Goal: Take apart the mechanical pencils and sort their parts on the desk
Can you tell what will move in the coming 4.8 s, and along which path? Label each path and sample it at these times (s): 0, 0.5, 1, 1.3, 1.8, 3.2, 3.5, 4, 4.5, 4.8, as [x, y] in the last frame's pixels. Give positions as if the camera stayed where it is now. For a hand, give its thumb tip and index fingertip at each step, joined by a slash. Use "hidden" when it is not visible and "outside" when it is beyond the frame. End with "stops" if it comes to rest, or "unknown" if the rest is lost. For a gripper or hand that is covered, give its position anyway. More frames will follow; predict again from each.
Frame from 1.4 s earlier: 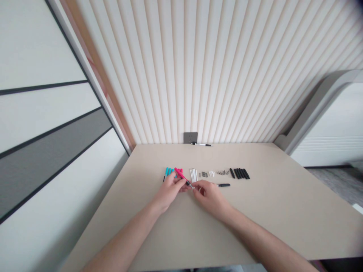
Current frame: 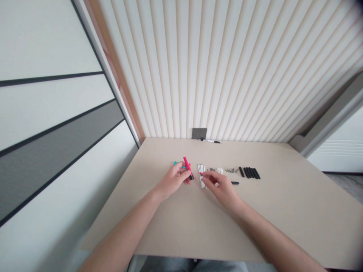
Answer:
pink pencil barrel with black clip: [188, 168] [196, 171] [196, 171] [197, 173] [208, 169] [205, 171] [204, 170] [201, 164] [202, 166] [204, 167]
left hand: [193, 172]/[192, 171] [199, 176]/[199, 177] [200, 177]/[199, 176] [201, 180]/[200, 180] [197, 173]/[198, 172] [199, 174]/[202, 170] [198, 172]/[200, 170] [192, 167]/[194, 165] [192, 168]/[195, 166] [195, 170]/[197, 168]
right hand: [205, 179]/[201, 177] [203, 183]/[199, 181] [205, 180]/[201, 180] [212, 172]/[207, 173] [219, 166]/[215, 164] [214, 167]/[210, 167] [214, 167]/[210, 167] [220, 164]/[216, 163] [218, 165]/[216, 165] [217, 167]/[216, 164]

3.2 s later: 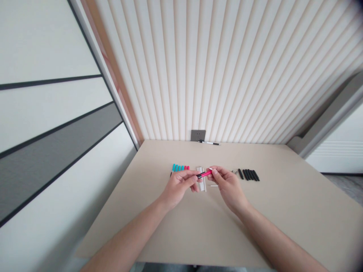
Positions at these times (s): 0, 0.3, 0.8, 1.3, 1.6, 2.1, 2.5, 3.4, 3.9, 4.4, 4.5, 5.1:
pink pencil barrel with black clip: [205, 175] [203, 174] [200, 167] [201, 169] [203, 170] [204, 173] [204, 173] [199, 166] [203, 172] [212, 182] [212, 183] [206, 183]
left hand: [198, 177]/[201, 173] [198, 176]/[199, 173] [191, 170]/[193, 168] [191, 171]/[194, 169] [194, 173]/[196, 171] [196, 175]/[198, 173] [196, 176]/[199, 174] [192, 172]/[193, 168] [196, 176]/[196, 173] [203, 186]/[202, 183] [205, 191]/[205, 187] [206, 191]/[207, 190]
right hand: [214, 170]/[209, 170] [213, 170]/[209, 170] [220, 167]/[216, 166] [218, 168]/[215, 168] [216, 170]/[215, 167] [219, 171]/[217, 168] [218, 172]/[215, 168] [232, 170]/[231, 174] [226, 178]/[225, 180] [215, 184]/[213, 180] [215, 185]/[212, 183] [209, 185]/[208, 182]

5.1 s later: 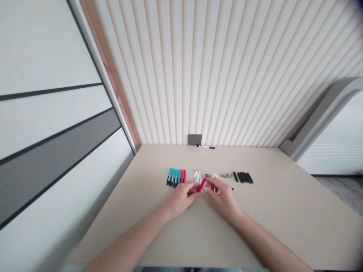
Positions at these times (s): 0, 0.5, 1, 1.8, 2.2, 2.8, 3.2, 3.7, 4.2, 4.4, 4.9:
pink pencil barrel with black clip: [201, 186] [189, 172] [184, 170] [175, 165] [162, 171] [164, 177] stops
left hand: [202, 194]/[203, 193] [193, 179]/[192, 174] [188, 173]/[187, 174] [176, 171]/[174, 157] [163, 172]/[164, 160] [166, 179]/[169, 167] [166, 178]/[169, 168] [168, 178]/[169, 175] [160, 175]/[165, 172] [162, 175]/[166, 173] [164, 177]/[169, 174]
right hand: [205, 188]/[204, 185] [184, 212]/[181, 209] [188, 206]/[187, 207] [197, 193]/[193, 192] [194, 186]/[191, 187] [192, 184]/[189, 182] [190, 179]/[188, 180] [194, 178]/[193, 181] [190, 182]/[190, 186] [194, 180]/[192, 184] [194, 182]/[191, 183]

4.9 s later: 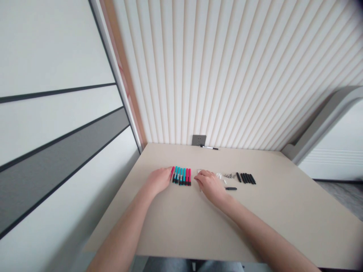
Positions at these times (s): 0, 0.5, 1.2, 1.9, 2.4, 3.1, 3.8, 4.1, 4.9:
white pencil barrel with black clip: [206, 147] [206, 147] [206, 147] [200, 169] [203, 192] [203, 184] [196, 172] [203, 175] [199, 176]
black pencil grip section: [231, 189] [231, 189] [231, 189] [230, 188] [229, 188] [224, 187] [219, 187] [217, 189] [213, 192]
black grip with metal tip and white tube: [216, 149] [216, 149] [214, 149] [212, 169] [215, 194] [215, 183] [206, 165] [212, 169] [208, 171]
small metal spring: hidden hidden hidden hidden [209, 174] [209, 174] [209, 174] [209, 174] [212, 156]
left hand: [169, 175]/[174, 172] [168, 174]/[172, 173] [182, 172]/[185, 173] [192, 179]/[194, 165] [199, 194]/[198, 195] [199, 188]/[198, 189] [191, 178]/[192, 176] [195, 181]/[197, 179] [193, 182]/[193, 181]
right hand: [199, 180]/[195, 182] [194, 180]/[193, 180] [216, 150]/[213, 148] [212, 169]/[209, 169] [232, 187]/[228, 184] [214, 186]/[210, 186] [222, 188]/[215, 186] [217, 192]/[214, 188] [214, 158]/[210, 158]

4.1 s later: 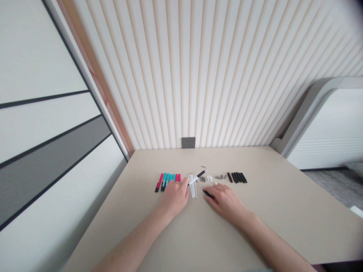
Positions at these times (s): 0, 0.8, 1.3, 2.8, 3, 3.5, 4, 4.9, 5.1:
white pencil barrel with black clip: [192, 181] [187, 182] [187, 182] [182, 174] [183, 175] [191, 188] [190, 194] [191, 185] [191, 187]
black pencil grip section: [208, 194] [205, 198] [205, 198] [250, 172] [248, 174] stops
black grip with metal tip and white tube: [201, 174] [196, 176] [195, 175] [190, 167] [190, 169] [203, 185] [202, 192] [206, 187] [206, 188]
small metal spring: [203, 166] [201, 159] hidden hidden hidden hidden hidden hidden hidden
left hand: [184, 188]/[187, 185] [183, 189]/[183, 188] [181, 188]/[182, 184] [179, 179]/[179, 182] [179, 180]/[180, 182] [187, 191]/[188, 190] [186, 196]/[185, 198] [183, 189]/[185, 186] [183, 190]/[185, 186]
right hand: [208, 198]/[205, 193] [204, 160]/[201, 160] [200, 175]/[196, 174] [252, 173]/[252, 173] [251, 177]/[252, 178] [238, 173]/[233, 174] [201, 192]/[200, 197] [205, 189]/[203, 188] [206, 186]/[203, 187]

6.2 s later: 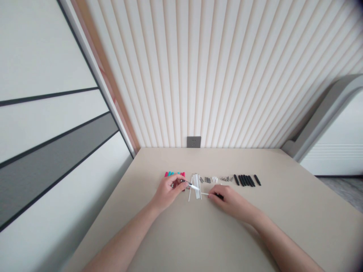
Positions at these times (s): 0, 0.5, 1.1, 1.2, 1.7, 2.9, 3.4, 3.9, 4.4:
white pencil barrel with black clip: [192, 186] [193, 193] [193, 193] [194, 196] [197, 203] [200, 188] [198, 191] [188, 184] [189, 179]
small white plastic plunger: hidden hidden [258, 250] [258, 250] [251, 239] hidden hidden hidden hidden
left hand: [188, 184]/[187, 185] [194, 195]/[191, 194] [192, 194]/[193, 192] [193, 196]/[193, 194] [198, 204]/[197, 202] [195, 194]/[198, 185] [194, 194]/[198, 186] [188, 186]/[188, 184] [185, 180]/[186, 177]
right hand: [211, 196]/[211, 202] [214, 193]/[211, 196] [246, 217]/[242, 216] [263, 245]/[255, 234] [249, 239]/[251, 240] [205, 191]/[202, 187] [203, 194]/[200, 190] [199, 197]/[201, 200] [225, 176]/[226, 180]

